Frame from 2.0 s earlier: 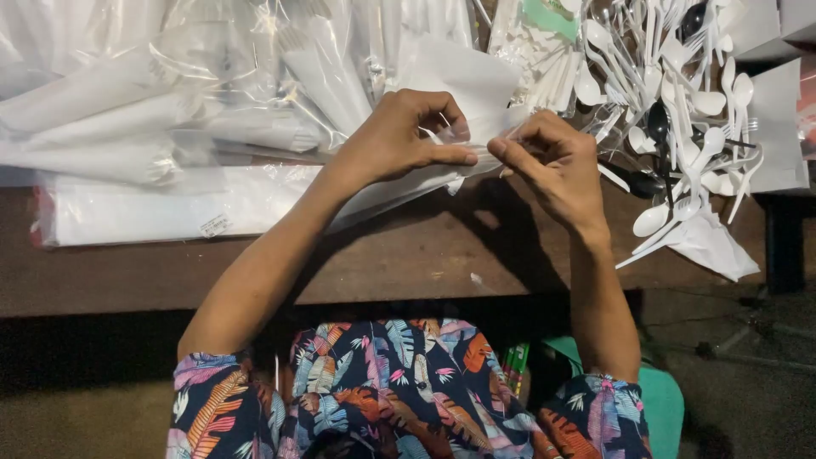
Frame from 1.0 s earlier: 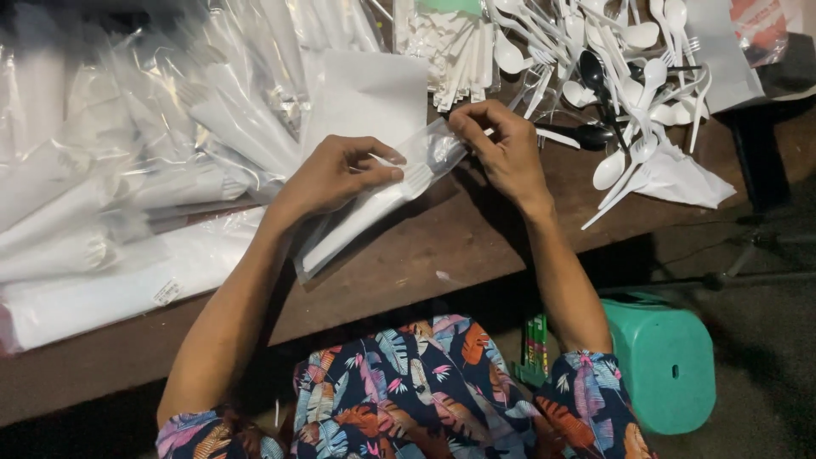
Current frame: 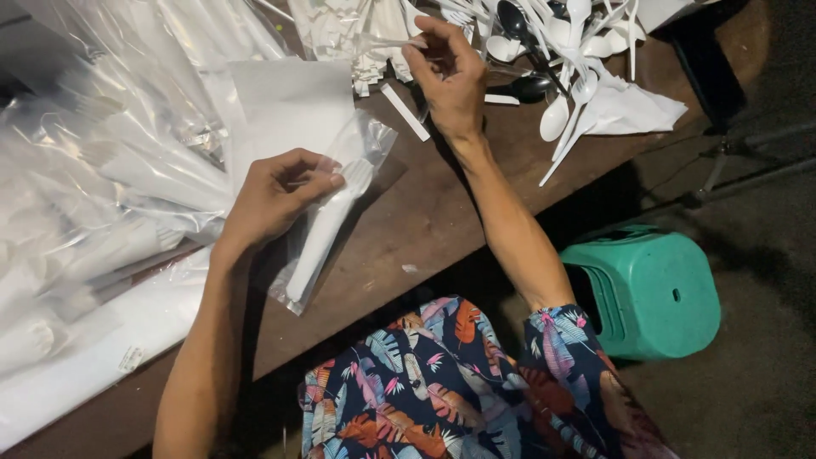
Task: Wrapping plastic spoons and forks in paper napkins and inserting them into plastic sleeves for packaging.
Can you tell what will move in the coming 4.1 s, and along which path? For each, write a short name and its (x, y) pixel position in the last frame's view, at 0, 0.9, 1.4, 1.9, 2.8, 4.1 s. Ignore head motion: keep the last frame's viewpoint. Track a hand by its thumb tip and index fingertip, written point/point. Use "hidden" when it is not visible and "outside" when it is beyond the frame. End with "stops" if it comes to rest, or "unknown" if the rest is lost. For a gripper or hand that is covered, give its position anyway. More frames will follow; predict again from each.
paper-wrapped toothpick: (393, 42) (429, 19) (381, 103) (399, 80) (355, 92) (330, 123)
left hand: (340, 181)/(338, 173) (334, 183)/(331, 177) (336, 189)/(331, 164) (336, 185)/(325, 152) (333, 185)/(324, 149) (330, 168)/(325, 153)
right hand: (408, 50)/(418, 22) (461, 18)/(468, 27) (391, 67)/(415, 71) (425, 44)/(440, 53) (363, 43)/(384, 49) (345, 86)/(345, 70)

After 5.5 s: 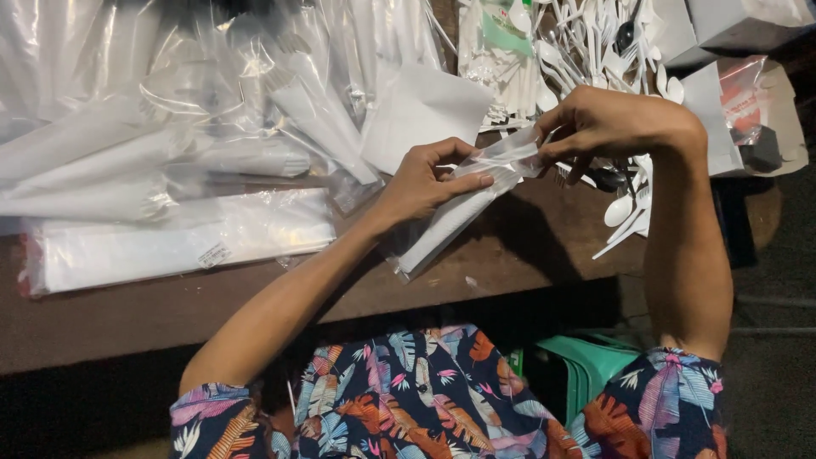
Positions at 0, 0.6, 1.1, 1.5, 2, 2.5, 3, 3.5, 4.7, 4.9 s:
clear plastic sleeve with wrapped cutlery: (462, 208) (457, 208) (463, 198) (493, 146) (515, 139) (515, 151) (479, 116) (482, 72) hidden hidden
paper-wrapped toothpick: (502, 158) (485, 156) hidden hidden hidden hidden (448, 174) hidden hidden hidden
white paper napkin: (425, 115) (425, 115) (425, 115) (425, 115) (425, 115) (425, 115) (425, 115) (425, 115) (434, 106) (457, 88)
left hand: (488, 180)/(485, 164) (486, 179)/(483, 167) (483, 171)/(476, 151) (488, 184)/(484, 145) (488, 193)/(481, 156) (490, 193)/(489, 183) (480, 152)/(473, 149) (464, 144)/(448, 135) (475, 191)/(444, 149) (443, 124)/(415, 75)
right hand: (541, 161)/(530, 164) (511, 148)/(497, 144) (530, 92)/(478, 143) (528, 123)/(518, 106) (547, 130)/(552, 108) (546, 143)/(551, 121) (466, 202)/(469, 178) (479, 118)/(484, 129) (468, 94)/(473, 91) (502, 112)/(500, 97)

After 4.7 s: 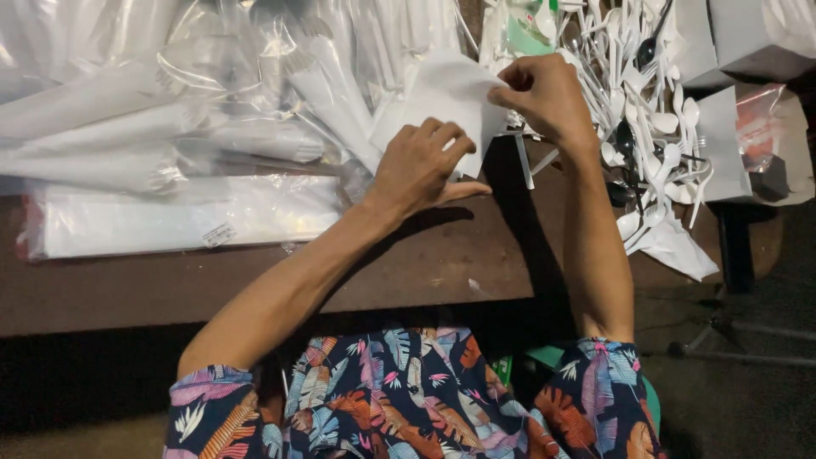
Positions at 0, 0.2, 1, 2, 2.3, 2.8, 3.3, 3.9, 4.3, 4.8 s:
white paper napkin: (459, 105) (486, 88) (478, 233) (466, 235) stops
white plastic spoon: hidden hidden hidden hidden hidden (646, 113) (720, 124) (690, 115) (741, 124) (683, 89)
left hand: (491, 194)/(463, 148) (470, 123)/(446, 70) (484, 227)/(484, 202) (482, 284)/(490, 195) (501, 251)/(509, 181) (600, 115)/(597, 101) (611, 52)/(613, 61) (628, 83)/(616, 69) (701, 30)/(668, 39) (600, 145)/(599, 143)
right hand: (492, 96)/(497, 93) (528, 116)/(527, 101) (504, 232)/(524, 211) (505, 244)/(510, 231) (561, 208)/(561, 200) (645, 121)/(652, 113) (722, 121)/(725, 129) (683, 124)/(700, 120) (720, 130)/(722, 118) (679, 118)/(676, 109)

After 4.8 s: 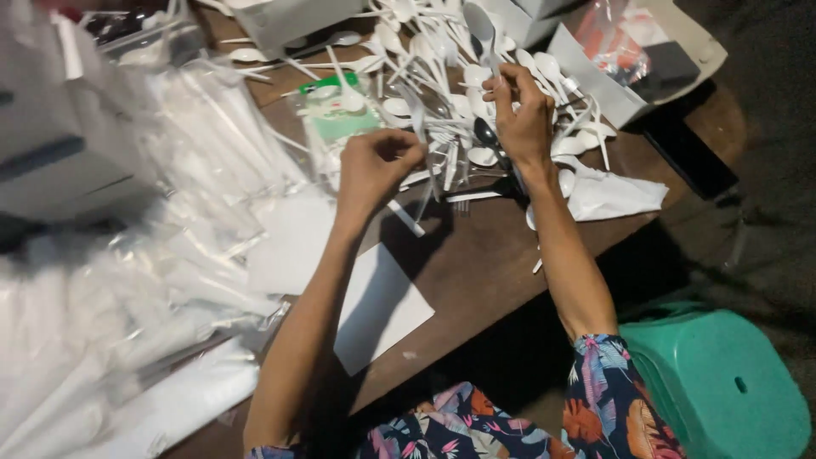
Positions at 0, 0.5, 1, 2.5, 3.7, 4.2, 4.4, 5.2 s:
white paper napkin: (372, 306) (372, 306) (372, 306) (362, 279) (365, 286) (366, 280) (363, 278) (293, 238)
white plastic spoon: (487, 51) (339, 189) (319, 257) (342, 276) hidden hidden hidden (270, 203)
white plastic fork: (418, 128) (321, 189) (308, 253) (340, 275) hidden hidden hidden (272, 203)
left hand: (424, 150)/(423, 149) (342, 210)/(336, 200) (284, 247)/(283, 239) (309, 263)/(299, 261) (350, 281)/(317, 238) (349, 276)/(338, 261) (346, 267)/(334, 256) (285, 231)/(271, 215)
right hand: (500, 79)/(497, 71) (364, 217)/(354, 208) (361, 274)/(354, 266) (360, 244)/(364, 219) (362, 284)/(363, 259) (359, 281)/(367, 269) (351, 285)/(350, 263) (310, 231)/(305, 219)

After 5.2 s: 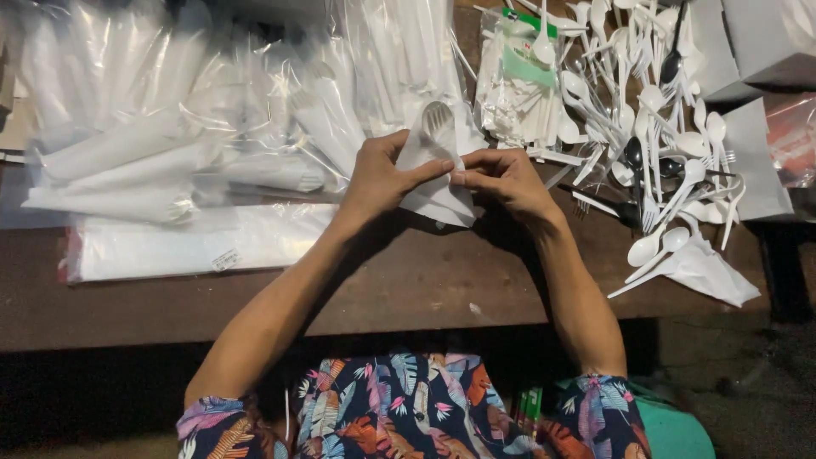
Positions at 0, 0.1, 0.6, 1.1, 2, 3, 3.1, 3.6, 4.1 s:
white paper napkin: (433, 179) (435, 182) (447, 164) (464, 163) (443, 165) (446, 162) (446, 162) (432, 163) (437, 182)
white plastic spoon: (440, 138) (439, 139) (455, 111) (481, 114) (415, 138) (415, 145) (414, 144) (423, 151) (432, 158)
white plastic fork: (441, 138) (440, 139) (454, 111) (481, 116) (415, 136) (414, 143) (413, 143) (422, 151) (432, 159)
left hand: (454, 168)/(440, 148) (450, 161)/(437, 150) (439, 156)/(427, 148) (426, 145)/(422, 107) (443, 157)/(433, 149) (439, 148)/(424, 131) (438, 147)/(424, 129) (448, 159)/(429, 136) (454, 172)/(440, 146)
right hand: (453, 179)/(450, 166) (455, 181)/(452, 169) (466, 165)/(466, 158) (482, 176)/(482, 171) (442, 194)/(439, 182) (466, 148)/(461, 156) (479, 139)/(478, 137) (444, 173)/(449, 144) (435, 190)/(433, 163)

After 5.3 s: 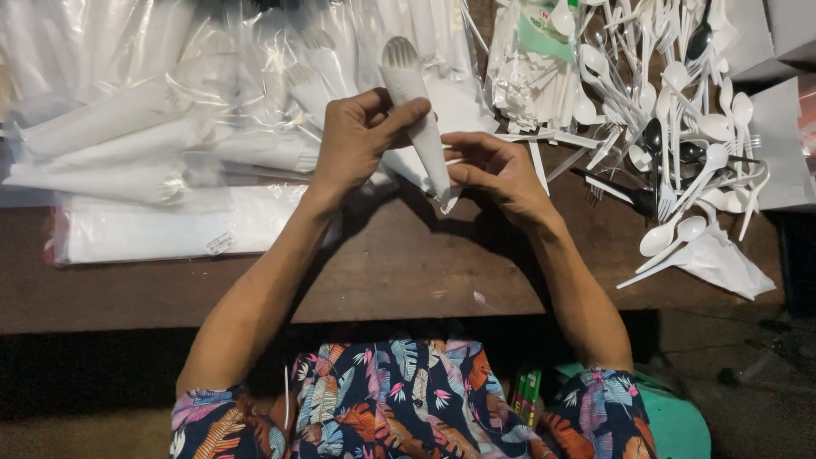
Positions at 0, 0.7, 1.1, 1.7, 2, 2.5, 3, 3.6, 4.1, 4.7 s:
white paper napkin: (423, 134) (443, 199) (462, 204) (457, 177) (453, 178) (448, 153) (440, 153) (410, 118) (444, 204) (442, 221)
white plastic spoon: (407, 77) (466, 152) (489, 139) (484, 136) (481, 135) (460, 98) (442, 101) (392, 51) (470, 159) (478, 187)
white plastic fork: (407, 77) (468, 151) (492, 139) (487, 134) (483, 134) (462, 97) (443, 100) (393, 49) (471, 158) (480, 186)
left hand: (434, 98)/(422, 109) (467, 192)/(457, 184) (456, 179)/(461, 171) (458, 159)/(459, 146) (459, 162)/(456, 150) (448, 131)/(439, 121) (447, 136)/(431, 105) (405, 90)/(392, 71) (456, 191)/(444, 129) (462, 186)/(461, 157)
right hand: (446, 173)/(444, 139) (465, 153)/(466, 148) (493, 145)/(483, 137) (481, 132)/(487, 138) (478, 135)/(487, 131) (440, 162)/(442, 149) (433, 165)/(435, 151) (441, 184)/(431, 155) (468, 154)/(470, 144) (477, 195)/(482, 182)

